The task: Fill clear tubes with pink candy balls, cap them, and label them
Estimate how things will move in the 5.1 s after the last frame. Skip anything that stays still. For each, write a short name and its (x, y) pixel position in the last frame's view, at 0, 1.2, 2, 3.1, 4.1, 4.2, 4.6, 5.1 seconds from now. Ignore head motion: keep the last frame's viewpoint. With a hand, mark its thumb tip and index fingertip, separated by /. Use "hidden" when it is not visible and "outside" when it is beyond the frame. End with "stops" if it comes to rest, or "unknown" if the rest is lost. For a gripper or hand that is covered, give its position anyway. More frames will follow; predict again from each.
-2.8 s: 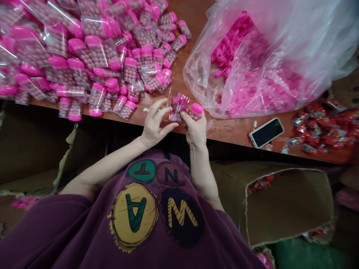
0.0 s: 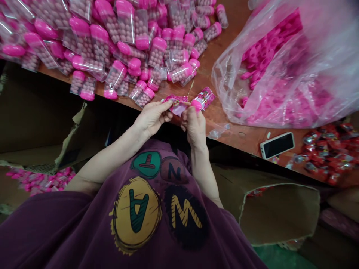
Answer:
pink-capped candy tube: (195, 108) (177, 116) (179, 116) (177, 114) hidden hidden hidden hidden
pink printed label sleeve: hidden hidden hidden hidden (179, 104) (180, 104) (183, 106) (193, 103)
left hand: (174, 100)/(173, 105) (181, 99)/(175, 113) (185, 106)/(180, 111) (179, 110)/(177, 115) (101, 95)/(100, 93) (153, 103)/(152, 101) (182, 109)/(178, 113) (175, 103)/(174, 102)
right hand: (192, 102)/(182, 104) (173, 121)/(184, 110) (176, 120)/(185, 107) (170, 121)/(180, 111) (181, 110)/(182, 109) (182, 109)/(183, 111) (183, 109)/(187, 107) (192, 105)/(190, 117)

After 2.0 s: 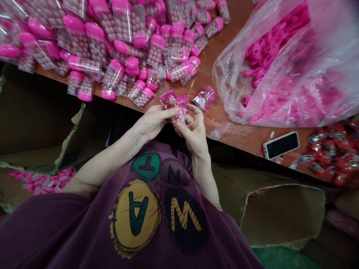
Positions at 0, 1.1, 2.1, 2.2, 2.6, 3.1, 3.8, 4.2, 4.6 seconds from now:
pink printed label sleeve: hidden hidden (179, 103) (180, 103) (183, 105) (193, 103) (180, 101) (181, 95) (164, 91)
left hand: (184, 106)/(180, 111) (179, 110)/(176, 115) (97, 96)/(96, 94) (151, 103)/(150, 101) (182, 109)/(178, 113) (175, 102)/(173, 102) (180, 104)/(174, 111) (185, 97)/(175, 105) (170, 92)/(159, 104)
right hand: (175, 121)/(185, 107) (170, 122)/(179, 111) (181, 110)/(182, 109) (182, 109)/(183, 110) (183, 109)/(187, 107) (192, 105)/(190, 117) (183, 105)/(181, 120) (207, 94)/(213, 98) (194, 95)/(190, 97)

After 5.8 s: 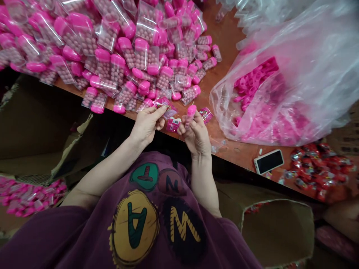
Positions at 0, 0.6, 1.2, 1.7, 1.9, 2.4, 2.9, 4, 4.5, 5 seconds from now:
pink-capped candy tube: (190, 117) (185, 126) (177, 130) (179, 135) (179, 134) (181, 127) (174, 127) hidden hidden hidden
pink-capped candy tube: (191, 94) (191, 94) (191, 94) (191, 94) (191, 94) (191, 94) (191, 94) (189, 96) (190, 93) (191, 123)
pink printed label sleeve: (165, 107) (174, 117) (169, 112) (173, 117) (176, 119) (178, 118) (171, 122) hidden hidden hidden
pink printed label sleeve: (173, 125) hidden hidden hidden hidden hidden hidden (178, 128) (178, 122) (171, 116)
left hand: (168, 105)/(163, 114) (173, 105)/(168, 116) (180, 111)/(172, 126) (185, 123)/(178, 132) (186, 128)/(181, 133) (186, 121)/(180, 130) (179, 124)/(175, 131) (174, 126)/(179, 124) (173, 122)/(174, 123) (175, 124)/(171, 114)
right hand: (189, 119)/(189, 110) (193, 124)/(180, 128) (184, 128)/(179, 126) (184, 128)/(181, 121) (184, 129)/(183, 121) (183, 127)/(186, 126) (172, 134)/(177, 123) (195, 96)/(190, 88) (184, 89)/(186, 87) (183, 126)/(186, 122)

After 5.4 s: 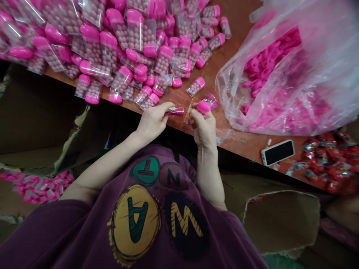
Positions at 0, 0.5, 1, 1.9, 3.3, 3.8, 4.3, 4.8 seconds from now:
pink-capped candy tube: (202, 111) (202, 114) (199, 119) hidden (189, 129) (189, 131) (181, 127) (179, 126)
pink printed label sleeve: (176, 111) (175, 110) (177, 111) (173, 113) (171, 111) (170, 109) stops
left hand: (167, 114)/(176, 107) (177, 121)/(176, 108) (177, 113)/(172, 116) (175, 111)/(170, 120) (172, 108)/(167, 118) (170, 106)/(166, 115) stops
right hand: (190, 107)/(193, 109) (184, 110)/(190, 111) (186, 114)/(191, 109) unknown

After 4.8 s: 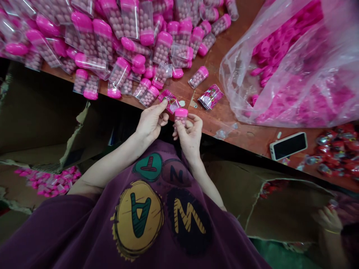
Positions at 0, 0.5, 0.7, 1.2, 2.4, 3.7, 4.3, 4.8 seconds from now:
pink-capped candy tube: (181, 120) (180, 119) (181, 118) (179, 118) (177, 115) (175, 116) (173, 115) (51, 100)
pink printed label sleeve: (169, 102) (169, 101) (170, 103) (169, 101) (169, 99) (167, 103) (169, 110) (70, 102)
left hand: (170, 98)/(165, 109) (171, 97)/(166, 110) (173, 99)/(169, 111) (181, 101)/(175, 116) (180, 103)/(174, 118) (177, 105)/(172, 118) (178, 111)/(171, 125) (64, 103)/(76, 105)
right hand: (177, 119)/(188, 116) (177, 118)/(187, 116) (178, 118)/(187, 116) (179, 119)/(183, 114) (178, 120)/(182, 108) (176, 122)/(178, 112) (176, 119)/(178, 114) (179, 115)/(179, 110)

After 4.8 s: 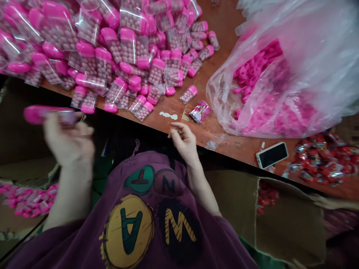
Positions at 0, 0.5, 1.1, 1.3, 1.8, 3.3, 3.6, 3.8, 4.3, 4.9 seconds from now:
pink-capped candy tube: (188, 94) (188, 94) (181, 99) (180, 110) (179, 123) (182, 119) (179, 121) (169, 130) (168, 134) (180, 120)
pink printed label sleeve: (199, 112) (199, 112) (199, 112) (199, 112) (199, 112) (177, 115) (168, 116) stops
left hand: (60, 118)/(72, 119) (168, 117)/(170, 116) (180, 108)/(180, 104) (178, 117)/(178, 118) (181, 128)/(180, 129) (174, 116)/(176, 111) (163, 116)/(162, 104) (162, 118)/(167, 114) (164, 121)/(168, 120) (165, 122)/(169, 120)
right hand: (171, 129)/(172, 123) (201, 87)/(195, 86) (179, 99)/(181, 85) (176, 120)/(177, 95) (175, 129)/(179, 109) (178, 116)/(181, 110) (173, 120)/(174, 109) (168, 130)/(167, 116) (167, 128)/(165, 125) (171, 116)/(175, 123)

